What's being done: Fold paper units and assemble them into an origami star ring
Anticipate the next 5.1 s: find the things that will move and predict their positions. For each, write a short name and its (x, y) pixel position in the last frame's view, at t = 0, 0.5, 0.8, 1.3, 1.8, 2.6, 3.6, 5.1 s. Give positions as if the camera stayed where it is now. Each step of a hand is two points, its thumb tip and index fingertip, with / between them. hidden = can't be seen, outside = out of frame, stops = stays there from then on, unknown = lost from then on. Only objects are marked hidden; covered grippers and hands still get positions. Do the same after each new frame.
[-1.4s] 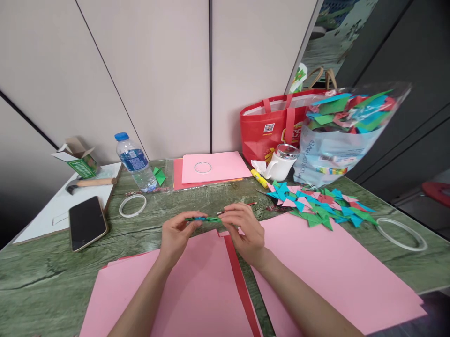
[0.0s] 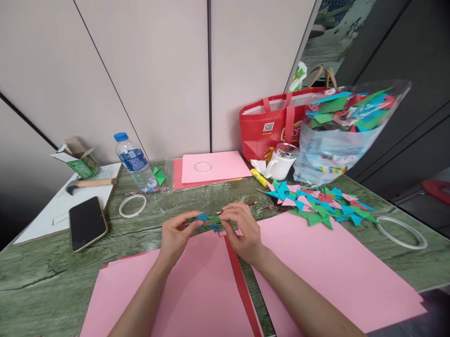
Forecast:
green and blue origami star ring: (208, 223) (208, 227) (208, 229) (209, 230) (209, 230) (209, 231) (210, 233) (211, 236)
left hand: (202, 221)/(202, 215) (205, 222)/(205, 215) (208, 223)/(207, 217) (210, 225)/(210, 220) (209, 225)/(210, 221) (209, 223)/(210, 220) (205, 220)/(208, 217) (211, 232)/(211, 222)
right hand: (226, 221)/(220, 221) (224, 219)/(216, 221) (221, 220)/(214, 219) (218, 224)/(218, 224) stops

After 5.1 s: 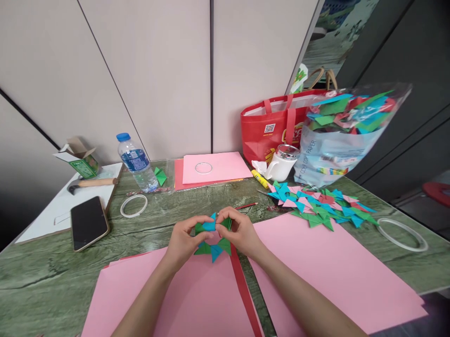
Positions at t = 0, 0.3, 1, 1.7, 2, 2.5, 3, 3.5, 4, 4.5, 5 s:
folded green paper unit: (224, 224) (224, 223) (222, 225) (224, 223) (224, 223) (223, 223) (222, 222) (220, 219) (221, 223) (222, 223) (213, 216)
left hand: (212, 232)/(212, 223) (213, 232)/(213, 226) (211, 230)/(209, 223) (212, 232)/(211, 226) (212, 231)/(211, 225) (211, 231)/(211, 225) (212, 229)/(208, 212) (211, 225)/(209, 222) (216, 231)/(215, 233) (217, 231)/(218, 234) (210, 222)/(211, 224)
right hand: (218, 226)/(218, 227) (217, 228)/(218, 228) (220, 223)/(215, 225) (217, 226)/(218, 228) (217, 226)/(217, 227) (216, 225)/(217, 226) (221, 222)/(215, 218) (219, 222)/(222, 214) (218, 228)/(221, 220) (218, 228)/(221, 222) (222, 218)/(221, 205)

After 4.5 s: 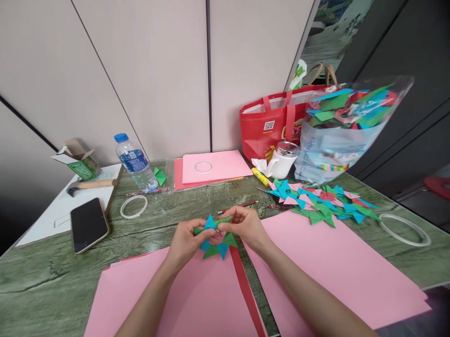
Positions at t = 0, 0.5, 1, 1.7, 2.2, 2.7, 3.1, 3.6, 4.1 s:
green and blue origami star ring: (215, 238) (211, 231) (214, 236) (207, 232) (211, 238) (211, 232) stops
folded green paper unit: (223, 222) (213, 215) (208, 219) (200, 214) (207, 222) stops
left hand: (218, 230)/(219, 233) (211, 221)/(212, 224) (212, 224)/(216, 225) (204, 220)/(206, 225) (211, 228)/(213, 231) (208, 223)/(210, 226) (207, 224)/(209, 225) (208, 225)/(210, 228) (209, 225)/(213, 226)
right hand: (219, 227)/(222, 221) (223, 217)/(221, 204) (220, 219)/(219, 216) (234, 220)/(227, 212) (230, 206)/(229, 206) (223, 218)/(223, 215) stops

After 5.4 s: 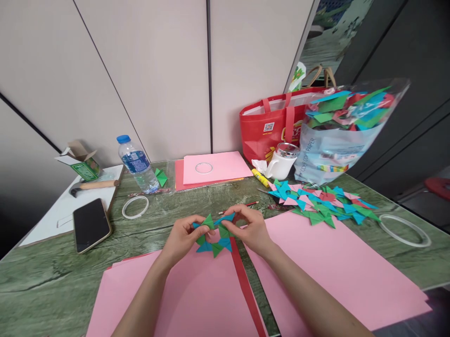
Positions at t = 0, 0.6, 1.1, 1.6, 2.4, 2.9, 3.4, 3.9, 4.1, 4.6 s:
green and blue origami star ring: (213, 235) (213, 234) (214, 234) (215, 235) (218, 240) (219, 242) (216, 237) (213, 230) stops
folded green paper unit: (208, 222) (208, 220) (209, 220) (211, 219) (212, 223) (212, 224) (204, 221) (197, 220) stops
folded blue paper unit: (224, 220) (224, 219) (226, 220) (223, 220) (220, 224) (220, 225) (216, 217) (208, 214) stops
left hand: (211, 227)/(212, 230) (211, 225)/(214, 229) (212, 225)/(214, 230) (215, 226)/(215, 229) (216, 228)/(216, 235) (218, 231)/(218, 237) (215, 228)/(215, 232) (210, 221)/(210, 222) stops
right hand: (224, 222)/(226, 217) (224, 223)/(227, 217) (223, 221)/(226, 218) (224, 221)/(222, 218) (222, 221)/(223, 220) (221, 223)/(223, 221) (220, 224)/(220, 206) (220, 222)/(219, 215) stops

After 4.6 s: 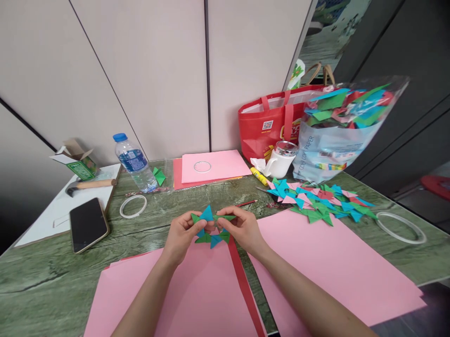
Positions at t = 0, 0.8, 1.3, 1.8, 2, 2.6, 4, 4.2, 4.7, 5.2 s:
green and blue origami star ring: (212, 227) (214, 229) (213, 229) (213, 229) (213, 229) (214, 230) (213, 233) (213, 234) (212, 236) (213, 242)
folded blue paper unit: (207, 213) (211, 217) (211, 217) (211, 217) (211, 217) (211, 217) (210, 220) (211, 220) (211, 222) (212, 224)
left hand: (208, 221)/(209, 221) (212, 223)/(212, 223) (212, 223)/(211, 224) (212, 223)/(213, 224) (213, 224)/(212, 224) (212, 224)/(213, 226) (210, 225)/(212, 225) (210, 225)/(212, 225) (211, 227)/(213, 229) (211, 228)/(214, 232)
right hand: (220, 220)/(218, 217) (219, 221)/(218, 222) (219, 221)/(218, 222) (219, 220)/(218, 221) (218, 221)/(218, 221) (218, 221)/(218, 221) (217, 223)/(217, 226) (217, 223)/(218, 227) (216, 226)/(217, 232) (217, 229)/(219, 234)

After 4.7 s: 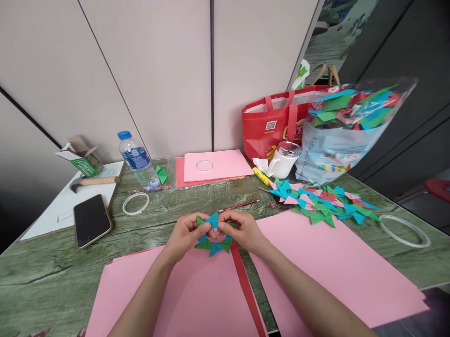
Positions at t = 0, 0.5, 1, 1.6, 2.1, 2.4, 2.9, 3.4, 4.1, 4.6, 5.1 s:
green and blue origami star ring: (214, 234) (216, 240) (216, 235) (215, 229) (216, 224) (216, 224) (212, 223) (215, 229) (216, 230) (217, 234) (214, 216)
folded blue paper unit: (214, 220) (214, 222) (215, 221) (213, 217) (212, 227) (214, 227) (205, 209) (210, 212) hidden hidden hidden
left hand: (213, 225)/(215, 227) (213, 226)/(216, 230) (215, 225)/(216, 229) (214, 222)/(213, 223) (210, 226)/(216, 225) (212, 225)/(217, 226) (207, 215)/(206, 215) (211, 217)/(212, 222) (206, 211)/(213, 205) (206, 210)/(211, 227) (208, 214)/(207, 227)
right hand: (219, 224)/(219, 230) (220, 227)/(221, 232) (219, 225)/(221, 229) (220, 225)/(218, 218) (224, 228)/(221, 227) (224, 227)/(219, 228) (221, 218)/(224, 218) (221, 216)/(228, 223) (224, 212)/(215, 205) (224, 210)/(217, 214) (219, 216)/(219, 214)

